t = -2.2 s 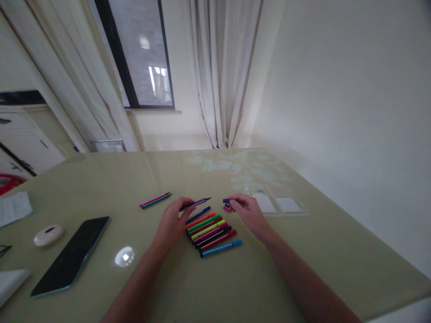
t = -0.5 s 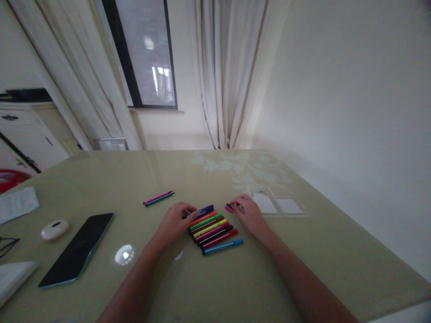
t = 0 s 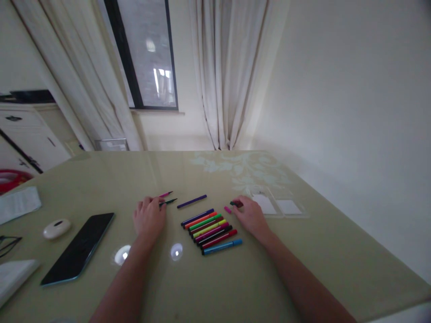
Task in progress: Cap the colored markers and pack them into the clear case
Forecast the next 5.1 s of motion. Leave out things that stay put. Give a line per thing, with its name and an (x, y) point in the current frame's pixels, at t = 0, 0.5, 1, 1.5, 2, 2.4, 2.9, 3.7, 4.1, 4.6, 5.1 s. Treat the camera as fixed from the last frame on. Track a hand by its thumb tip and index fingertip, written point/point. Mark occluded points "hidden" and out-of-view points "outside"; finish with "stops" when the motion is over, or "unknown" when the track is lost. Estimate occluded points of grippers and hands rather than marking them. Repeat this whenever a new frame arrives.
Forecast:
dark green marker: (166, 203) (170, 206) (206, 209) (212, 210) (212, 210) (198, 211) (194, 214) stops
pink marker: (162, 196) (162, 196) (162, 196) (162, 196) (162, 196) (162, 196) (168, 200) (212, 208) (215, 207) (193, 205) (190, 210)
orange marker: (201, 220) (201, 220) (201, 220) (201, 220) (201, 220) (201, 220) (201, 220) (201, 220) (201, 220) (201, 220) (197, 230)
yellow marker: (210, 228) (210, 228) (210, 228) (210, 228) (210, 228) (210, 228) (210, 228) (210, 228) (210, 228) (210, 228) (225, 222)
magenta marker: (212, 231) (212, 231) (212, 231) (212, 231) (212, 231) (212, 231) (212, 231) (212, 231) (212, 231) (212, 231) (217, 223)
black marker: (215, 236) (215, 236) (215, 236) (215, 236) (215, 236) (215, 236) (215, 236) (215, 236) (215, 236) (215, 236) (219, 227)
red marker: (220, 239) (220, 239) (220, 239) (220, 239) (220, 239) (220, 239) (220, 239) (220, 239) (220, 239) (220, 239) (229, 235)
dark green marker cap: (234, 203) (229, 201) (224, 204) (222, 209) (219, 210) (207, 209) (206, 209) (206, 209) (206, 209) (206, 209) hidden
pink marker cap: (228, 210) (228, 210) (228, 210) hidden hidden hidden (228, 204) (222, 206) (222, 209) (202, 201) hidden
left hand: (162, 204)/(162, 201) (169, 205)/(168, 203) (205, 209)/(207, 208) (209, 213)/(211, 213) (208, 213)/(211, 213) (194, 208)/(195, 211) (165, 200)/(165, 202) (204, 210)/(206, 208) (204, 212)/(207, 211) (187, 204)/(188, 204) (232, 250)/(231, 222)
right hand: (234, 207)/(232, 204) (231, 202)/(228, 200) (226, 206)/(224, 202) (224, 209)/(220, 206) (222, 209)/(218, 208) (227, 207)/(225, 208) (228, 206)/(226, 204) (225, 207)/(222, 203) (224, 209)/(223, 206) (246, 191)/(243, 189) (263, 196)/(263, 193)

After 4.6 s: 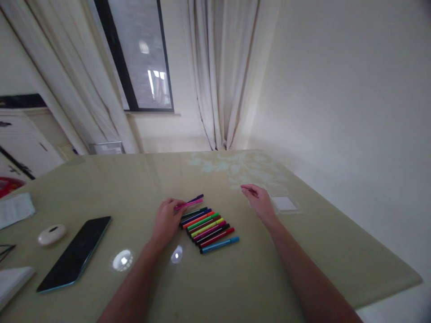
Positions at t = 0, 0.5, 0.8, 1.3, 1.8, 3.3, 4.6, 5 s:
dark green marker: (195, 213) (195, 213) (184, 214) (173, 208) hidden hidden (182, 202) (182, 202)
dark blue marker: (195, 216) (195, 216) (181, 220) (168, 213) (168, 212) (178, 208) stops
orange marker: (199, 219) (195, 230) hidden hidden hidden (184, 205) stops
bright green marker: (203, 223) hidden hidden hidden (196, 205) (190, 205) stops
yellow marker: (207, 227) (222, 221) (216, 215) hidden hidden (194, 208) stops
magenta marker: (209, 231) (215, 223) (218, 219) (201, 209) stops
black marker: (213, 234) (216, 226) (218, 222) hidden hidden hidden (198, 213) (198, 213)
red marker: (218, 238) (226, 232) (217, 224) (202, 213) (200, 215) (204, 217) (223, 211) (221, 209)
light blue marker: (220, 245) (226, 242) (215, 231) (200, 219) (202, 220) hidden hidden (184, 245)
clear plastic case: (275, 202) (274, 201) (267, 201) (239, 214) (238, 214) (246, 214) stops
left hand: (185, 205)/(185, 205) (230, 248)/(229, 220) (217, 231)/(215, 210) (201, 218)/(202, 203) (203, 219)/(196, 219) (205, 218)/(198, 221) (217, 228)/(225, 220) (222, 231)/(225, 224)
right hand: (242, 189)/(240, 187) (259, 194)/(260, 191) (261, 195)/(258, 194) (237, 204)/(235, 206) (234, 205)/(233, 208) (227, 200)/(223, 202) (221, 204)/(219, 197) (222, 207)/(217, 209)

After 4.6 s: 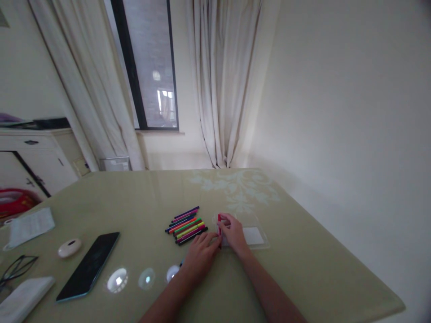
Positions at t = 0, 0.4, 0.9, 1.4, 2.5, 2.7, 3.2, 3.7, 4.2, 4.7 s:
black marker: (193, 237) (193, 237) (193, 237) (193, 237) (193, 237) (193, 237) (193, 237) (193, 237) (204, 227) (204, 227)
light blue marker: hidden (182, 263) (201, 247) (212, 235) (219, 225) (225, 224) (224, 229) (221, 228) stops
left hand: (214, 247)/(222, 239) (219, 250)/(222, 243) (200, 247)/(196, 248) (212, 242)/(213, 234) (213, 244)/(216, 236) (219, 252)/(221, 236) (218, 254)/(225, 248) (217, 255)/(227, 247) (208, 242)/(212, 239) (199, 234)/(199, 235)
right hand: (219, 222)/(217, 215) (219, 226)/(215, 228) (226, 218)/(222, 217) (220, 222)/(219, 216) (224, 219)/(223, 217) (227, 216)/(224, 212) (223, 223)/(221, 216) (221, 229)/(217, 227) (222, 226)/(219, 224) (224, 218)/(222, 217)

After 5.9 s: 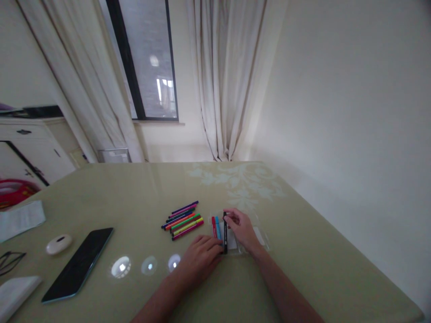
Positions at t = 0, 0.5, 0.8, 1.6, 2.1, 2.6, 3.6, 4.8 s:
yellow marker: (188, 226) (188, 226) (188, 226) (188, 226) (188, 226) (188, 226) (188, 226) (197, 223)
magenta marker: (188, 231) (188, 231) (188, 231) (198, 220) (230, 222) (228, 231) (224, 234) (224, 236)
left hand: (220, 256)/(225, 253) (218, 255)/(229, 249) (218, 252)/(225, 245) (197, 225)/(196, 227) (219, 251)/(222, 236) (219, 257)/(227, 246) (218, 257)/(231, 247) (189, 228)/(191, 231)
right hand: (225, 217)/(223, 212) (222, 225)/(217, 224) (222, 224)/(219, 222) (222, 217)/(219, 219) (237, 205)/(237, 204) (228, 212)/(227, 211) (224, 226)/(219, 226) (223, 219)/(222, 223)

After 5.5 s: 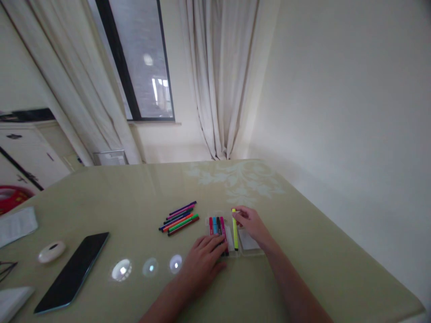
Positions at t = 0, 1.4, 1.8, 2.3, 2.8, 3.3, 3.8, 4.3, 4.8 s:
brown marker: (184, 227) (184, 227) (188, 227) (209, 230) (209, 228) (231, 232) (224, 240) (221, 239) (221, 238)
yellow marker: (235, 231) (224, 237) (224, 237) (224, 237) (224, 237) (224, 237) (224, 237) (217, 234) (217, 234)
magenta marker: (224, 231) (224, 231) (224, 231) (224, 231) (224, 231) (224, 231) (224, 231) (214, 230) (215, 230)
black marker: (220, 228) (220, 228) (220, 228) (220, 228) (220, 228) (220, 228) (220, 228) (208, 228) (210, 228)
red marker: (211, 228) (211, 228) (211, 228) (211, 228) (211, 228) (211, 228) (211, 228) (198, 228) (200, 228)
light blue marker: (215, 228) (215, 228) (215, 228) (215, 228) (215, 228) (215, 228) (215, 228) (202, 228) (204, 227)
clear plastic case: (236, 237) (236, 237) (236, 237) (236, 237) (236, 237) (236, 237) (236, 237) (227, 238) (227, 238)
left hand: (222, 262)/(230, 244) (182, 229)/(184, 223) (183, 230)/(185, 231) (209, 234)/(214, 236) (213, 238)/(216, 233) (222, 263)/(230, 243) stops
right hand: (231, 213)/(230, 212) (227, 218)/(225, 220) (225, 218)/(224, 222) (216, 223)/(213, 223) (220, 216)/(221, 221) (233, 208)/(230, 208) (225, 223)/(223, 220) (225, 232)/(221, 224) (227, 233)/(223, 228)

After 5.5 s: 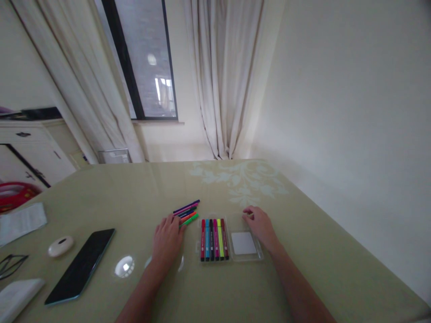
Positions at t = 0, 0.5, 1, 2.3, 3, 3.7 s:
orange marker: (190, 218) (190, 218) (190, 218) (189, 219) (226, 225) (230, 235)
bright green marker: (190, 221) (214, 221) (232, 234) (225, 238) stops
left hand: (182, 224)/(182, 224) (206, 226)/(209, 233) (223, 259)/(228, 242) (180, 224)/(180, 224) (220, 246)/(222, 239) (226, 263)/(234, 250)
right hand: (245, 215)/(243, 213) (223, 217)/(220, 216) (232, 215)/(229, 213) (229, 218)/(227, 221) (230, 210)/(228, 208) (227, 220)/(225, 216)

